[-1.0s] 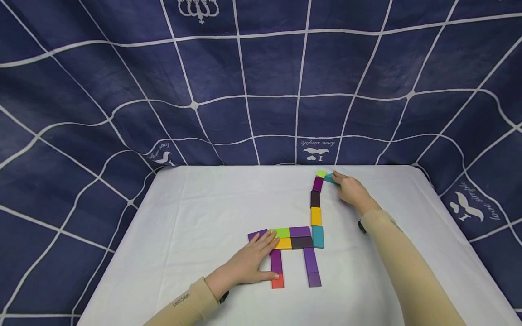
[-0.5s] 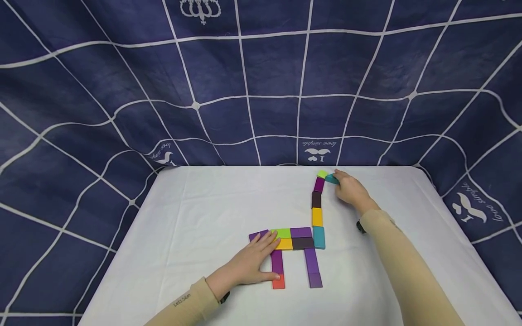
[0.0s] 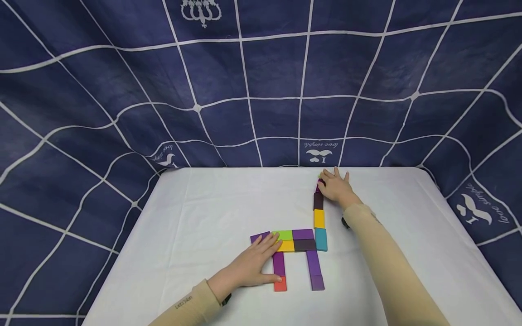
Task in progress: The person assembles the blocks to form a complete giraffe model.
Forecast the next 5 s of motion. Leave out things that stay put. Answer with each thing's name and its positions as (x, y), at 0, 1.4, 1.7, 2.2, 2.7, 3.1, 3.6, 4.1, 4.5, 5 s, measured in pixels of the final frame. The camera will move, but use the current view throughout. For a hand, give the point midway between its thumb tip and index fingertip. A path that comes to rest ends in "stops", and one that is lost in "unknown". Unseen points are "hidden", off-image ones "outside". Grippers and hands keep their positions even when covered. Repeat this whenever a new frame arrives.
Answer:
right hand: (319, 178) (318, 194) (319, 196) (318, 197) (316, 222) (318, 231) (319, 232) (320, 231) (322, 245) (321, 246)

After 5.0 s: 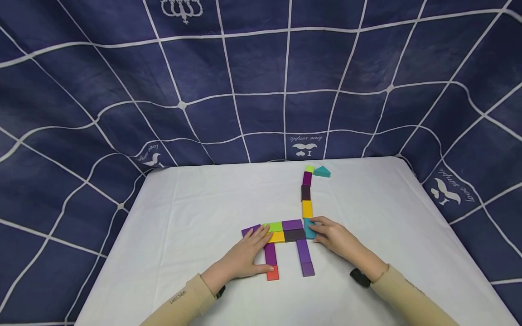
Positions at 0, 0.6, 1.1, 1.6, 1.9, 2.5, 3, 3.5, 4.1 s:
right hand: (309, 235) (309, 237) (309, 237) (309, 237) (307, 237) (298, 258) (298, 257) (298, 257) (298, 252)

